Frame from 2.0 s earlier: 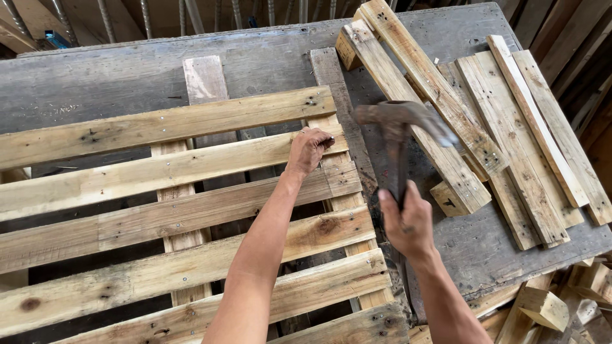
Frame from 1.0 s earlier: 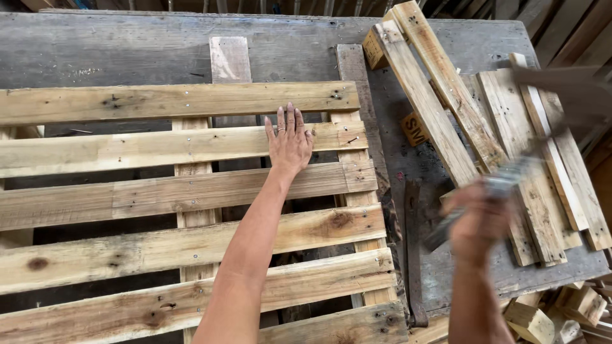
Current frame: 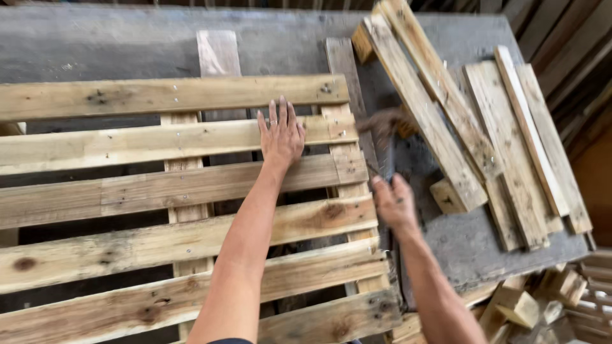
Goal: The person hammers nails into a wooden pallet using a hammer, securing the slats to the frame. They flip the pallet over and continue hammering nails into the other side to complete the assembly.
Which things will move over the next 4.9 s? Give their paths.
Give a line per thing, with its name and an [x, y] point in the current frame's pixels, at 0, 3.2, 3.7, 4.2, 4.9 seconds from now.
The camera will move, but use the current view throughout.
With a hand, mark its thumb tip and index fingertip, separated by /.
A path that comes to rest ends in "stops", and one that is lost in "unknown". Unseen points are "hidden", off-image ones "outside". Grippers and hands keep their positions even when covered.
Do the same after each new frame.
rusty claw hammer: [383, 153] [373, 157] [368, 156] [364, 154] [412, 226]
left hand: [299, 125]/[287, 102] outside unknown
right hand: [376, 178]/[378, 183] [363, 181]/[377, 184] [358, 180]/[372, 188] [353, 177]/[365, 184] [401, 244]/[395, 250]

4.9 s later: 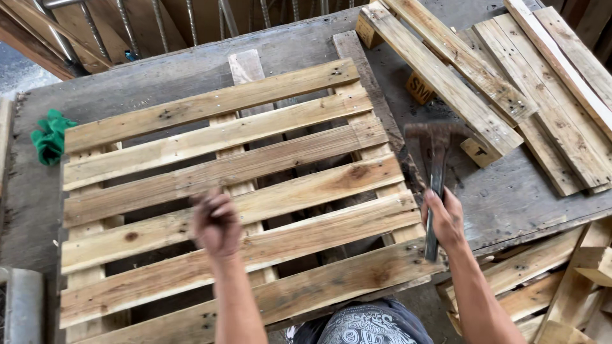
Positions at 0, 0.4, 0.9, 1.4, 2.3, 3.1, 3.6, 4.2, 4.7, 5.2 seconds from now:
rusty claw hammer: [437, 172] [475, 198] [452, 184] [458, 183] [458, 121] [412, 143] [468, 144] [426, 133] [550, 134] [567, 98]
handful of metal nails: [215, 208] [328, 169] [344, 165] [346, 133] [367, 141] [311, 124] [315, 129] [320, 129] [323, 129] [326, 129]
left hand: [200, 207]/[193, 201] [327, 168]/[325, 158] [347, 156]/[348, 147] [361, 129]/[357, 131] [373, 142]/[374, 140] [314, 120]/[314, 117] [319, 119]/[323, 129] [324, 121]/[326, 131] stops
right hand: [429, 190]/[425, 199] [465, 220]/[462, 228] [447, 207]/[446, 215] [454, 203]/[453, 205] [449, 160]/[448, 156] [420, 157]/[429, 160] [460, 145]/[463, 144] [411, 154]/[418, 156] [468, 122]/[475, 115] outside

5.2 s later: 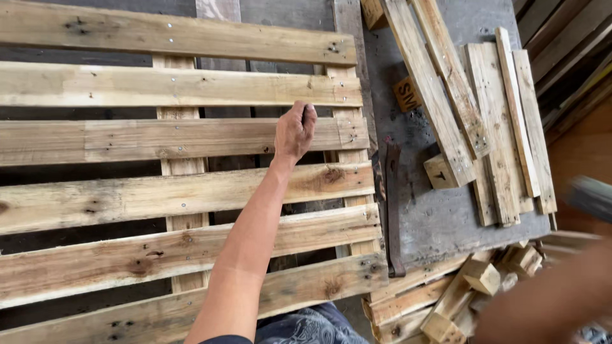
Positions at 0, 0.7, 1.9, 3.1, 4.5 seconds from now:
rusty claw hammer: [593, 199] [408, 167] [372, 221] [435, 245] [555, 318]
handful of metal nails: [305, 114] [302, 113] [291, 167] [343, 175] [292, 157]
left hand: [311, 106]/[309, 116] [309, 109]/[310, 117] [288, 158]/[292, 151] [353, 179]/[352, 175] [302, 153]/[301, 150]
right hand: outside [388, 184]/[394, 187] [359, 249]/[369, 251] [417, 269]/[413, 262] [598, 332]/[580, 308]

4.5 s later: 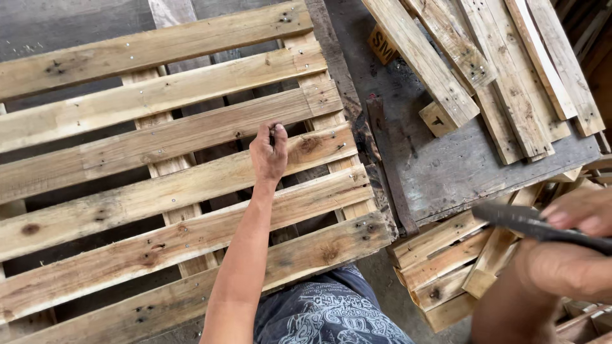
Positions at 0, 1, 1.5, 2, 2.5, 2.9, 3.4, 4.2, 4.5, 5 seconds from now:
rusty claw hammer: [545, 227] [491, 140] [381, 181] [390, 202] [403, 221] [405, 221] [400, 223] [409, 238] [423, 251] [461, 263]
handful of metal nails: [273, 133] [274, 131] [274, 134] [300, 179] [318, 193] [328, 193] [335, 192] [339, 206] [347, 188] [349, 188]
left hand: [280, 127]/[280, 125] [278, 126]/[279, 124] [280, 124]/[279, 120] [293, 167]/[295, 157] [318, 180]/[320, 175] [336, 196]/[335, 187] [340, 198]/[338, 192] [342, 208]/[346, 194] [351, 193]/[351, 191] [347, 190]/[353, 191]
right hand: [594, 232]/[572, 210] [472, 190]/[470, 186] [380, 210]/[387, 215] [381, 226]/[382, 230] [393, 244]/[393, 247] [395, 247]/[396, 251] [394, 250]/[393, 251] [396, 264]/[395, 265] [403, 268]/[405, 264] [435, 290]/[434, 276]

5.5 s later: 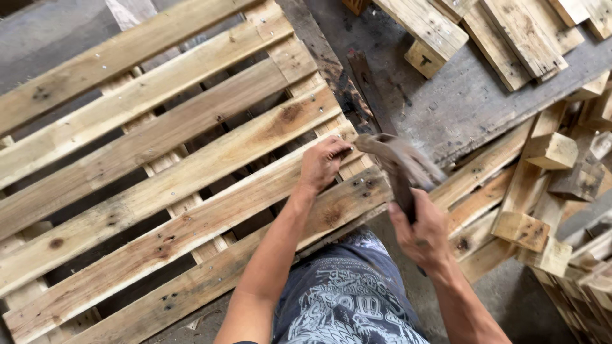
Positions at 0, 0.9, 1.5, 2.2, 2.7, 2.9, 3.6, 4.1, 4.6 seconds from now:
rusty claw hammer: [400, 182] [411, 178] [397, 164] [442, 180] [500, 244] [400, 169] [534, 250] [541, 219] [436, 170]
left hand: [342, 154]/[353, 149] [349, 167]/[320, 132] [350, 166]/[324, 133] [349, 168]/[325, 135] [350, 169]/[327, 136] [350, 166]/[326, 136] [350, 165]/[325, 133] [349, 166]/[324, 127] [345, 161]/[308, 131]
right hand: [395, 205]/[407, 199] [399, 203]/[406, 203] [400, 188]/[414, 180] [415, 196]/[426, 200] [449, 226]/[451, 224] [391, 190]/[401, 189] [458, 218]/[456, 205] [487, 223]/[475, 197] [405, 162]/[412, 157]

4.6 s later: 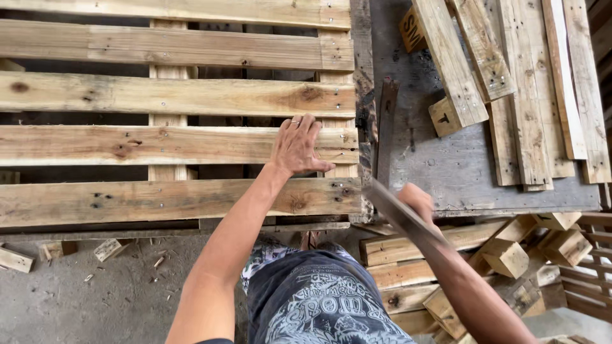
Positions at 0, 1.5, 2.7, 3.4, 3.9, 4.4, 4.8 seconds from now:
rusty claw hammer: [406, 220] [377, 168] [444, 226] [389, 219] [387, 216] [390, 221] [524, 279]
handful of metal nails: hidden [317, 178] [338, 199] hidden hidden hidden hidden
left hand: [333, 172]/[314, 129] [323, 184]/[325, 167] [345, 200]/[345, 181] [294, 169]/[278, 142] [299, 170]/[284, 142] [301, 171]/[288, 145] [302, 171]/[290, 145]
right hand: [383, 198]/[391, 198] [369, 183]/[375, 186] [422, 249]/[424, 247] [394, 243]/[407, 238] [395, 237]/[401, 243] [393, 238]/[398, 243] [543, 284]/[532, 277]

